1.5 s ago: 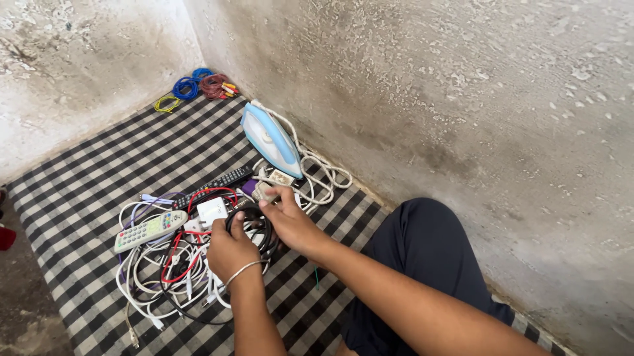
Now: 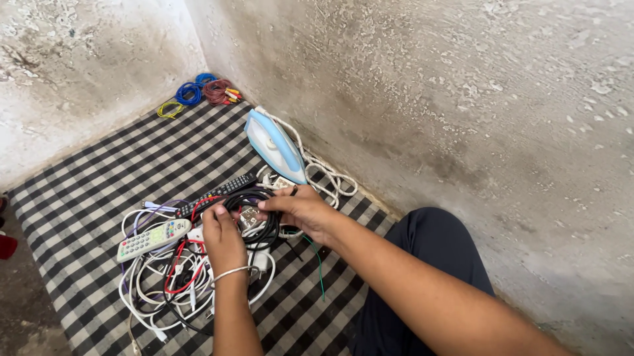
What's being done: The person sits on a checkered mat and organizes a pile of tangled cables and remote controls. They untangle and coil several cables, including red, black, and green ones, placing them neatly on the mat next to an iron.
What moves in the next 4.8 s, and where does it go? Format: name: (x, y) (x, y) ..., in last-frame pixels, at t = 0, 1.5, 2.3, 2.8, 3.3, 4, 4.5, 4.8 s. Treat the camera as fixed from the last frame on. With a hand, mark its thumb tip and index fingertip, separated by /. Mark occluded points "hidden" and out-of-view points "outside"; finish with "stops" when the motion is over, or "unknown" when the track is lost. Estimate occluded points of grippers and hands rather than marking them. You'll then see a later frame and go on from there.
black power cord with plug: (250, 218) (262, 225) (272, 219) (274, 218) (275, 209) (271, 218) (268, 226) (261, 221)
left hand: (220, 206)/(230, 208) (234, 206)/(240, 214) (244, 212)/(248, 216) (243, 214)/(250, 204) (277, 211)/(254, 181) (259, 212)/(234, 206) (221, 213)/(197, 213) (252, 216)/(208, 196)
right hand: (262, 204)/(264, 205) (267, 199)/(267, 203) (275, 193)/(267, 188) (279, 188)/(278, 190) (284, 183)/(281, 186) (284, 188)/(281, 197) (280, 204)/(276, 207) (275, 192)/(269, 193)

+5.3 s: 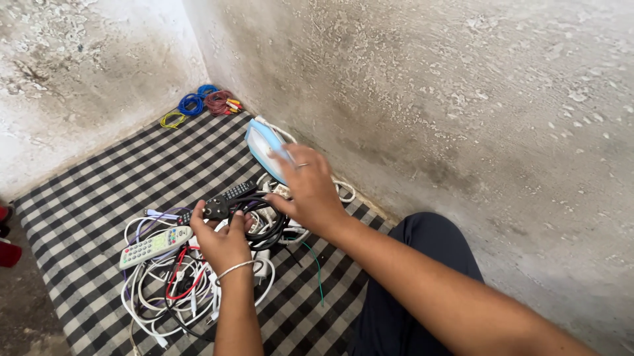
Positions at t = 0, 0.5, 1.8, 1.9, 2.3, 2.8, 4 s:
black power cord with plug: (258, 221) (254, 210) (210, 161) (214, 162) (217, 150) (209, 134) (197, 129)
left hand: (238, 213)/(203, 202) (240, 204)/(200, 191) (211, 165)/(166, 145) (216, 167)/(170, 145) (224, 149)/(180, 135) (212, 136)/(177, 127) (202, 136)/(200, 132)
right hand: (267, 196)/(279, 150) (267, 205)/(264, 189) (213, 143)/(213, 132) (216, 143)/(217, 133) (220, 132)/(219, 123) (215, 132)/(215, 118) (205, 135)/(205, 130)

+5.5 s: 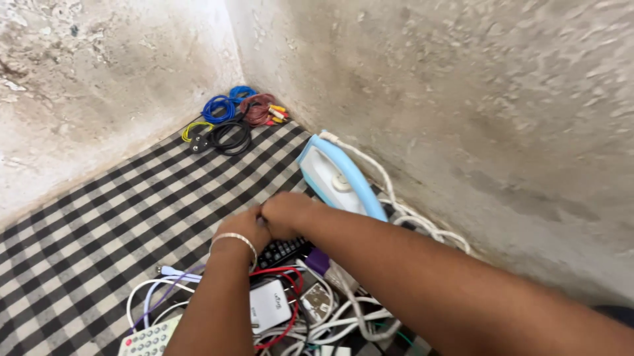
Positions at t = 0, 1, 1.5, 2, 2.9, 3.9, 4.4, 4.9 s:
thin green wire: (404, 337) (404, 337) (404, 337) (404, 337) (306, 312) (303, 291) (335, 291) (340, 286)
left hand: (264, 220)/(264, 208) outside/(300, 344) outside outside outside outside outside outside
right hand: (271, 231)/(269, 225) outside/(290, 348) outside outside outside outside outside outside

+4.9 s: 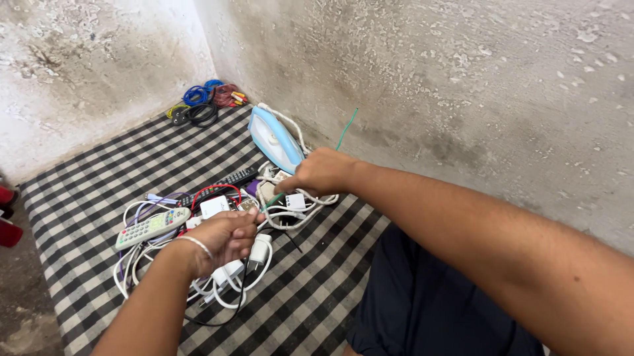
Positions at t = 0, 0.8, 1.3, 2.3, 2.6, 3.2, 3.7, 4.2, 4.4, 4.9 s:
thin green wire: (276, 199) (260, 221) (262, 212) (259, 205) (257, 203) (267, 212) (261, 215) (265, 214) (256, 218) (275, 227)
left hand: (254, 208)/(263, 221) (258, 220)/(270, 209) (250, 201)/(263, 209) (248, 191)/(254, 201) (243, 200)/(250, 211) (256, 209)/(261, 216) (247, 219)/(256, 222) (262, 216)/(255, 231) (243, 223)/(234, 212) (267, 215)/(277, 219)
right hand: (302, 187)/(278, 192) (262, 213)/(263, 208) (276, 200)/(276, 195) (259, 198)/(263, 206) (257, 214)/(261, 217) (278, 197)/(274, 204) (268, 203)/(266, 210) (277, 200)/(276, 210) (270, 207)/(269, 218) (279, 208)/(279, 204)

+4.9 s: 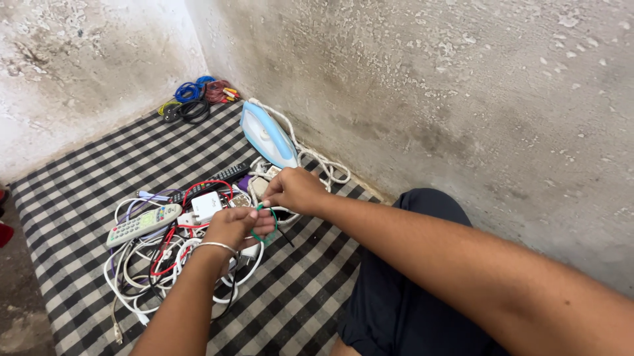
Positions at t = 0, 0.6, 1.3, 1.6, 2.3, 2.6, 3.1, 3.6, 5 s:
thin green wire: (263, 223) (258, 212) (250, 203) (248, 205) (242, 197) (237, 174) (230, 148) (216, 138) (195, 140)
left hand: (255, 212)/(267, 215) (249, 206)/(255, 205) (239, 200)/(240, 199) (235, 196)/(238, 198) (227, 200)/(231, 196) (226, 186)/(218, 182) (226, 155)/(221, 146) (220, 144)/(205, 134) (210, 154)/(194, 139)
right hand: (267, 204)/(268, 200) (259, 200)/(256, 197) (256, 198)/(251, 190) (265, 201)/(253, 193) (258, 190)/(255, 191) (250, 170)/(251, 165) (238, 136)/(237, 133) (221, 128)/(218, 122) (208, 141)/(202, 138)

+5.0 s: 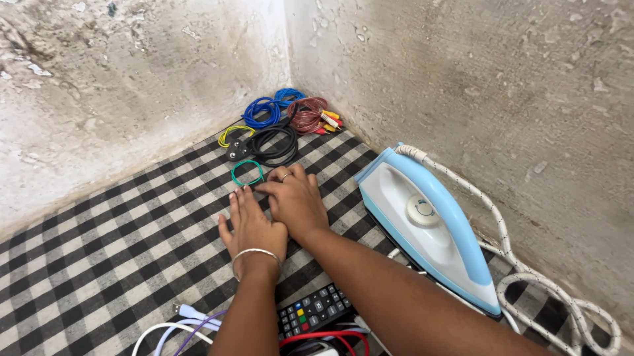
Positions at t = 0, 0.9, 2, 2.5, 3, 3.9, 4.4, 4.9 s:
left hand: (269, 218)/(243, 187) (269, 209)/(256, 192) (302, 323)/(313, 289) outside unknown
right hand: (268, 196)/(259, 188) (264, 206)/(264, 194) (308, 321)/(314, 302) outside/(295, 352) outside outside outside outside

